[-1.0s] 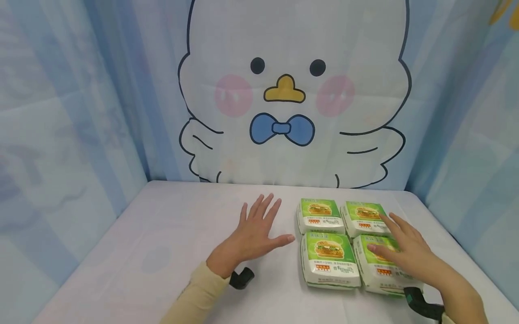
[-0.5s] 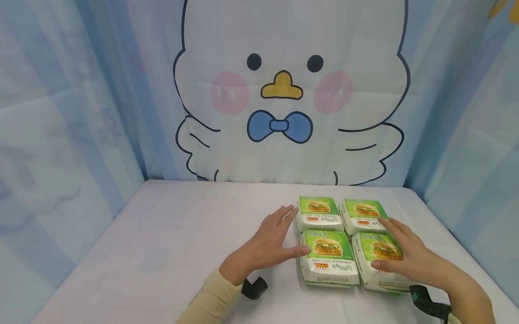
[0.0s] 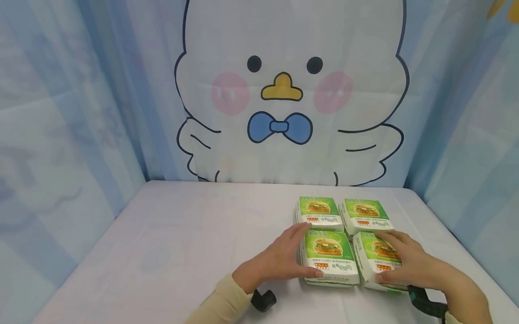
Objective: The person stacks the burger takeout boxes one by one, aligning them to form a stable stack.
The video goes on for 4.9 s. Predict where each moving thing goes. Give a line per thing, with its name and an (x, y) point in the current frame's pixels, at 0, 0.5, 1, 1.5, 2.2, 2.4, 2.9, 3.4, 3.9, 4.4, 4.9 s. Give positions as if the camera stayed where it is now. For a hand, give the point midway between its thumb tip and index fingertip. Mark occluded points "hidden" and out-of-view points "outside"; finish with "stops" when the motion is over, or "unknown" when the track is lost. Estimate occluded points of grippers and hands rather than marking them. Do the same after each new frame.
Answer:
green and white burger box: (329, 258) (328, 258) (321, 258) (305, 249) (288, 246) (277, 243) (274, 247) (275, 250) stops
green and white burger box: (385, 261) (384, 261) (383, 261) (381, 258) (380, 255) (378, 253) (369, 247) (351, 240) (336, 236) (319, 228) (298, 230)
left hand: (318, 245) (318, 249) (311, 247) (296, 239) (280, 236) (269, 235) (266, 237) stops
right hand: (374, 249) (372, 250) (370, 247) (369, 245) (367, 242) (365, 241) (358, 235) (341, 229) (325, 227) (308, 224) (291, 227)

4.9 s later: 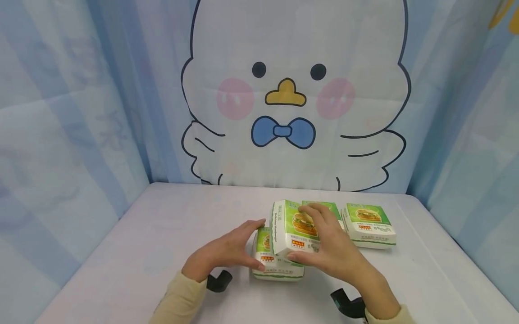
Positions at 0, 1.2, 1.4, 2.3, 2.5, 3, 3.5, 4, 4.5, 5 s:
green and white burger box: (278, 255) (278, 263) (278, 269) stops
green and white burger box: (300, 232) (283, 237) stops
left hand: (267, 241) (265, 236) (262, 234) (269, 229) stops
right hand: (293, 229) (286, 235) (285, 236) (319, 218) (332, 216) (355, 211) (358, 213) (358, 221) (357, 227) (363, 230)

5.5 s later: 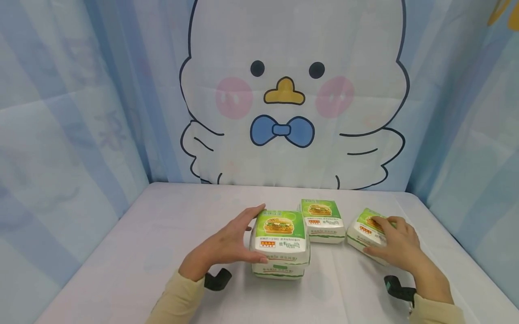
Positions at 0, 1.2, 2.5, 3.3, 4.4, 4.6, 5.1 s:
green and white burger box: (375, 236) (378, 232) (365, 208) (356, 205) (335, 206) (326, 208) (310, 213)
right hand: (368, 232) (379, 230) (366, 207) (357, 204) (337, 209) (330, 211) (315, 217)

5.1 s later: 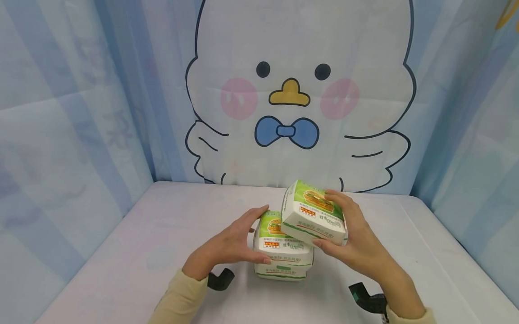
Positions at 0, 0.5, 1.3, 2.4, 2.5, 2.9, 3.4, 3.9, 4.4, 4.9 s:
green and white burger box: (283, 238) (283, 240) (284, 247) stops
green and white burger box: (314, 214) (303, 215) (289, 216) stops
left hand: (273, 231) (274, 231) (276, 233) (266, 217) (266, 215) (268, 214) (269, 212) stops
right hand: (319, 219) (310, 222) (301, 222) (301, 221) (302, 220) (302, 221) (313, 218) (339, 200) (331, 212) (324, 225)

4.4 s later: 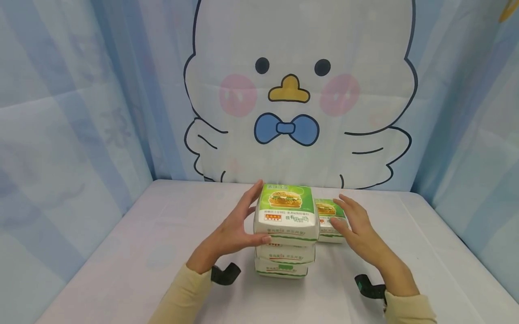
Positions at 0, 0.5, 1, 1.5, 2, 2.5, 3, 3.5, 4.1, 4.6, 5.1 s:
green and white burger box: (327, 221) (327, 221) (333, 228) (333, 228) (335, 228) (337, 229) (339, 224) (341, 213) (341, 200) (344, 189) (344, 180)
right hand: (331, 210) (324, 223) (330, 227) (332, 229) (334, 229) (335, 227) (339, 221) (342, 212) (344, 201) (348, 189) (347, 180)

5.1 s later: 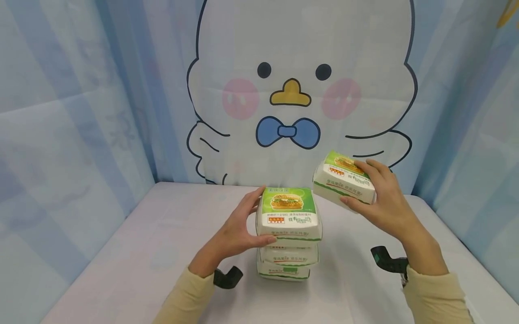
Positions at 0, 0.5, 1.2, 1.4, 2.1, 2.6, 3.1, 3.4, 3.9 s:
green and white burger box: (345, 181) (340, 171) (325, 167) (321, 167) (309, 170) (301, 180) stops
right hand: (348, 181) (345, 173) (330, 170) (327, 169) (315, 173) (305, 181) (305, 183) (306, 181) (307, 179)

